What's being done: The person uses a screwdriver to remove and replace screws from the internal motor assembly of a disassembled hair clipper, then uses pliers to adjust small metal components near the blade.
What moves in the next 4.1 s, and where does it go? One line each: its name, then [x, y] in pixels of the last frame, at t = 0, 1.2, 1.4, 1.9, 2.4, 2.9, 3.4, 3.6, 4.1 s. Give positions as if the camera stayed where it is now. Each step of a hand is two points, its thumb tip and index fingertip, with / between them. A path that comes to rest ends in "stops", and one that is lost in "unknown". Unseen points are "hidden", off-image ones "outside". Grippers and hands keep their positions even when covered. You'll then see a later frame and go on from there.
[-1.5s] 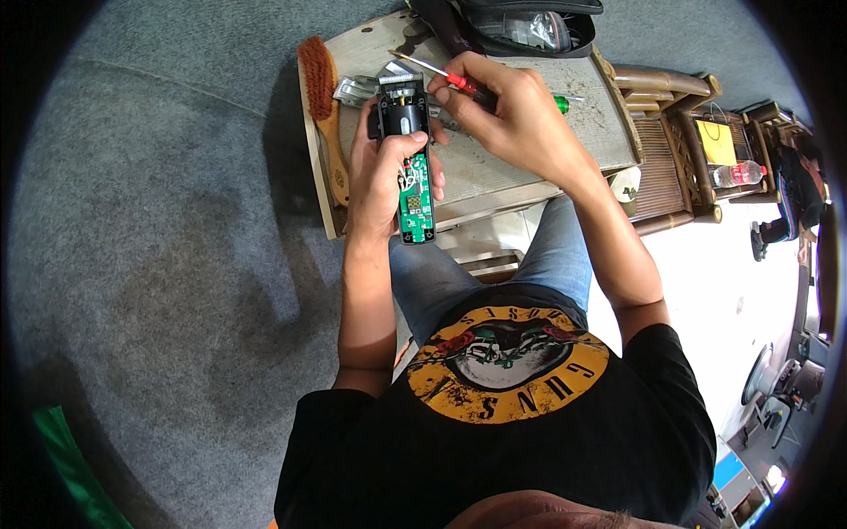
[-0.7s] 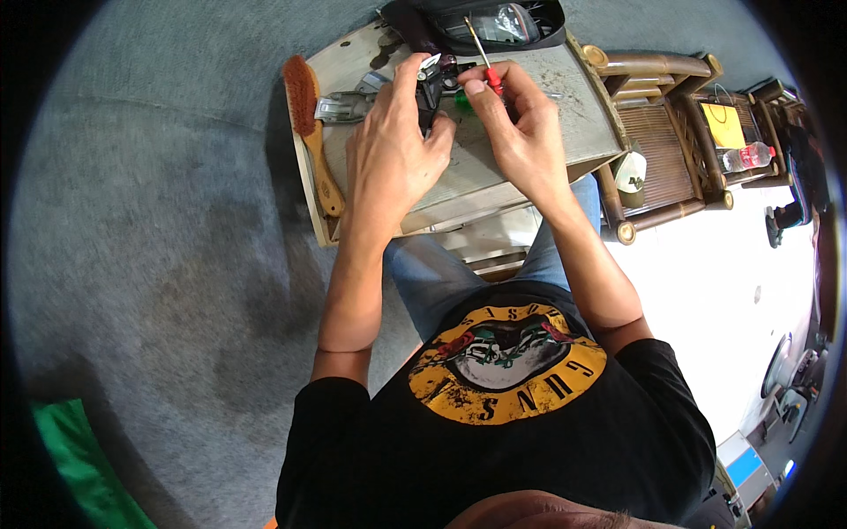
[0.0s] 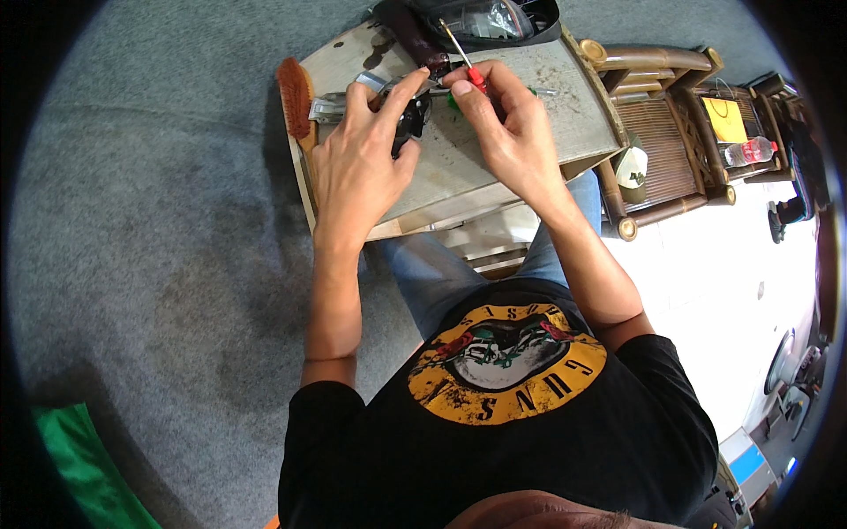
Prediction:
opened black hair clipper with green circuit board: [408, 116] [370, 166] stops
red and brown screwdriver: [475, 77] [445, 96] [447, 109] [437, 133] [438, 158] [422, 158] [418, 147] [424, 157] [434, 159]
left hand: [401, 139]/[418, 73] [333, 122]/[381, 119] [337, 123]/[386, 122] [334, 125]/[386, 120] [331, 123]/[383, 125] [341, 124]/[373, 120] [330, 123]/[367, 120] [326, 123]/[366, 120] [326, 122]/[373, 125]
right hand: [456, 84]/[457, 85] [438, 107]/[443, 101] [438, 117]/[440, 107] [439, 139]/[439, 121] [446, 173]/[443, 154] [422, 168]/[426, 147] [414, 163]/[429, 144] [421, 176]/[437, 154] [434, 183]/[448, 156]

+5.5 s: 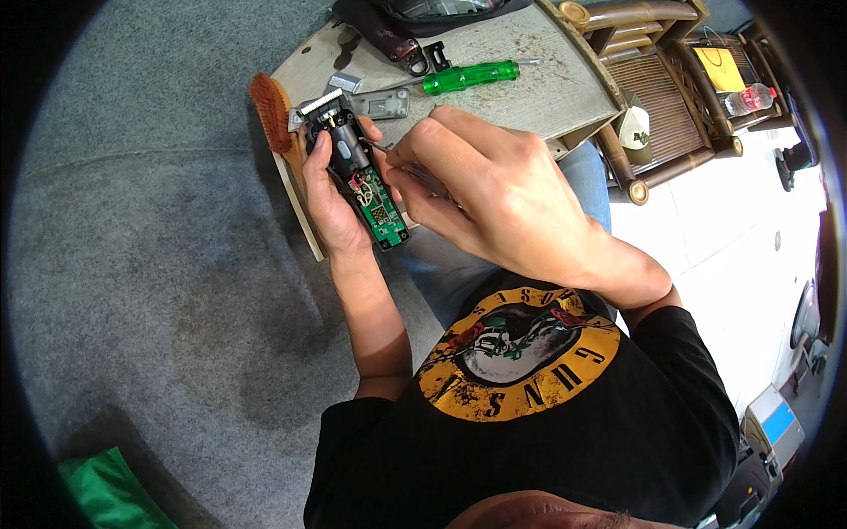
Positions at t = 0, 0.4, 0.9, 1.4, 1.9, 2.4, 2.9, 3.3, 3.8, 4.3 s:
red and brown screwdriver: [408, 164] [414, 161] [464, 118] [449, 112] [451, 127] [433, 141] [443, 141] [447, 140] [450, 135] [423, 138]
left hand: [309, 132]/[345, 120] [311, 130]/[354, 123] [376, 131]/[344, 109] [384, 130]/[353, 111] [384, 135]/[354, 114] [395, 143]/[362, 114] [399, 148]/[363, 113] [399, 146]/[363, 114] [393, 141]/[361, 117] [365, 146]/[336, 99]
right hand: [405, 187]/[417, 158] [427, 177]/[428, 157] [470, 119]/[478, 111] [457, 109]/[463, 104] [457, 128]/[460, 119] [424, 154]/[431, 135] [411, 157]/[437, 149] [416, 154]/[439, 150] [410, 144]/[437, 143] [385, 162]/[401, 138]

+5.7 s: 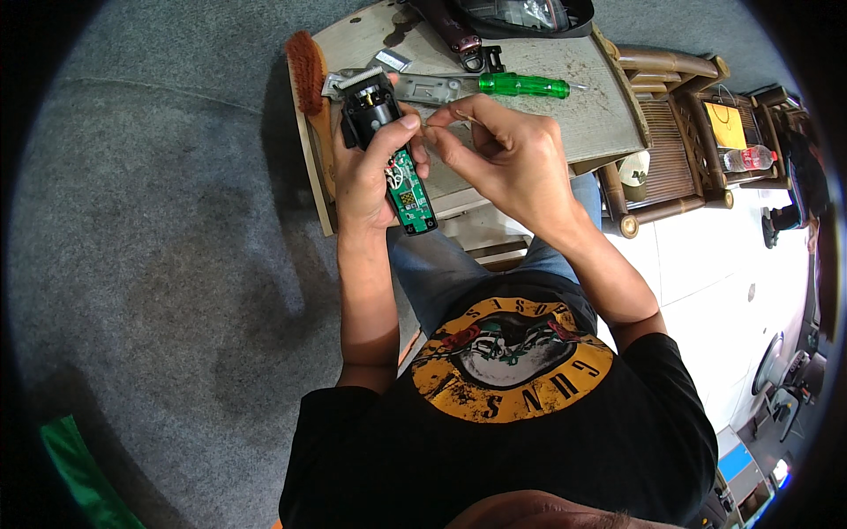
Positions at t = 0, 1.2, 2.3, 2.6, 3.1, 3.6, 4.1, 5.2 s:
opened black hair clipper with green circuit board: [389, 151] [409, 154] [417, 156] stops
red and brown screwdriver: [479, 128] [472, 117] [439, 115] [441, 116] [450, 100] [453, 104] stops
left hand: [413, 119]/[391, 77] [408, 142]/[396, 86] stops
right hand: [440, 139]/[446, 119] [435, 117]/[452, 115] [424, 118]/[440, 114] [423, 119]/[443, 118] [424, 118]/[432, 112] [423, 113]/[425, 97] [418, 113]/[423, 97] [427, 112]/[433, 93]

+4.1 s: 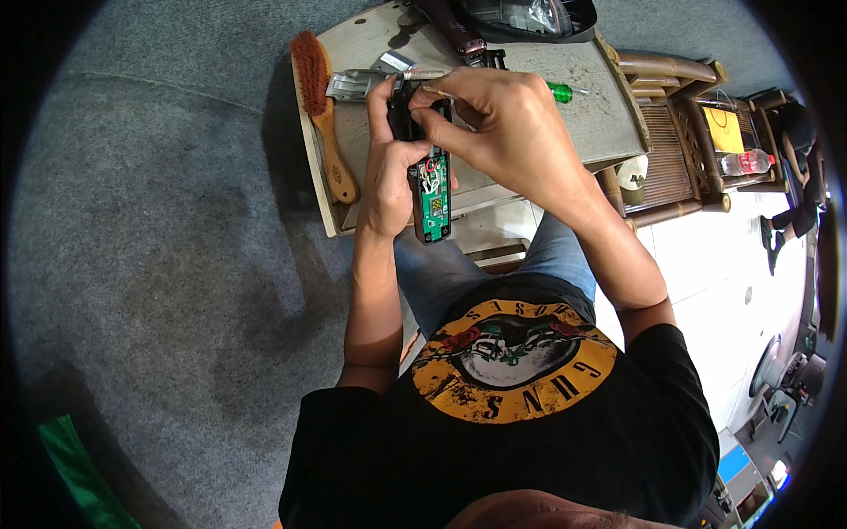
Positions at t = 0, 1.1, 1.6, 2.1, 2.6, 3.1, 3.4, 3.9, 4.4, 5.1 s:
opened black hair clipper with green circuit board: [427, 157] [426, 157] [395, 150] [399, 150] [402, 154] [403, 155] [405, 153] [411, 154] [418, 155] [422, 154]
red and brown screwdriver: [466, 106] [460, 109] [481, 120] [492, 144] [503, 133] [505, 132] [506, 134] [487, 122] [456, 128] [433, 125]
left hand: [415, 144]/[404, 78] [415, 141]/[403, 77] [413, 110]/[395, 95] [423, 123]/[400, 97] [431, 129]/[403, 97] [431, 130]/[405, 98] [434, 130]/[406, 100] [420, 151]/[403, 86] [425, 162]/[400, 76] [427, 160]/[395, 78]
right hand: [424, 114]/[429, 98] [433, 113]/[439, 95] [447, 121]/[461, 100] [443, 135]/[450, 115] [453, 132]/[451, 117] [453, 135]/[451, 117] [456, 135]/[455, 118] [433, 123]/[435, 103] [418, 129]/[429, 107] [426, 124]/[430, 104]

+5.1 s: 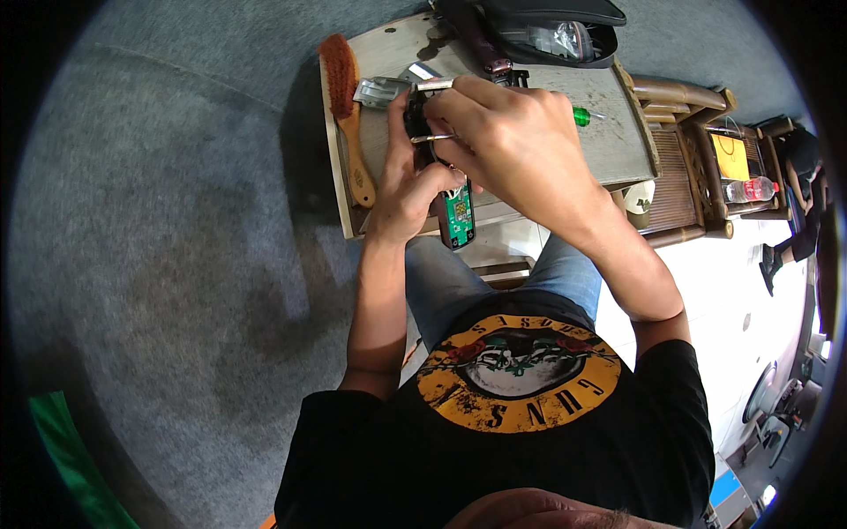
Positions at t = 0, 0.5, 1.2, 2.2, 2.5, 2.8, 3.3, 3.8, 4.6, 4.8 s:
opened black hair clipper with green circuit board: [445, 165] [435, 163] [438, 161] [461, 135] [461, 128] [481, 111] [457, 133] [463, 136] [452, 130] [449, 129]
red and brown screwdriver: [459, 138] [468, 127] [527, 121] [542, 144] [547, 136] [576, 105] [529, 110] [530, 111] [539, 89] [536, 87]
left hand: [450, 171]/[424, 89] [442, 164]/[429, 96] [388, 122]/[432, 99] [460, 76]/[468, 64] [490, 89]/[473, 60] [519, 123]/[492, 65] [469, 83]/[471, 64] [486, 91]/[483, 73] [480, 81]/[474, 82] [492, 123]/[478, 93]
right hand: [453, 136]/[458, 117] [448, 126]/[452, 112] [486, 113]/[488, 105] [506, 127]/[506, 104] [526, 127]/[537, 104] [557, 104]/[570, 96] [526, 123]/[526, 106] [520, 133]/[517, 113] [525, 113]/[509, 90] [524, 112]/[506, 91]

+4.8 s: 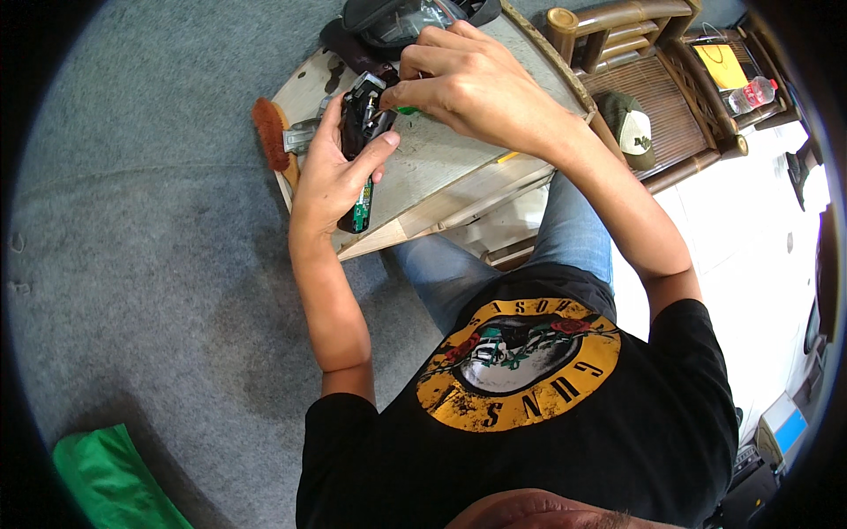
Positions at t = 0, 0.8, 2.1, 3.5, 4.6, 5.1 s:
opened black hair clipper with green circuit board: [363, 151] [360, 150] [362, 185] [317, 199] [317, 203] [335, 197]
red and brown screwdriver: [420, 78] [412, 90] [442, 184] [455, 145] [458, 142] [469, 117]
left hand: [396, 130]/[381, 104] [396, 134]/[382, 105] [359, 172]/[351, 130] [288, 189]/[349, 167] [281, 186]/[353, 172] [305, 170]/[353, 170]
right hand: [419, 107]/[391, 97] [426, 105]/[402, 96] [385, 191]/[351, 138] [402, 139]/[401, 129] [401, 139]/[404, 127] [405, 112]/[411, 96]

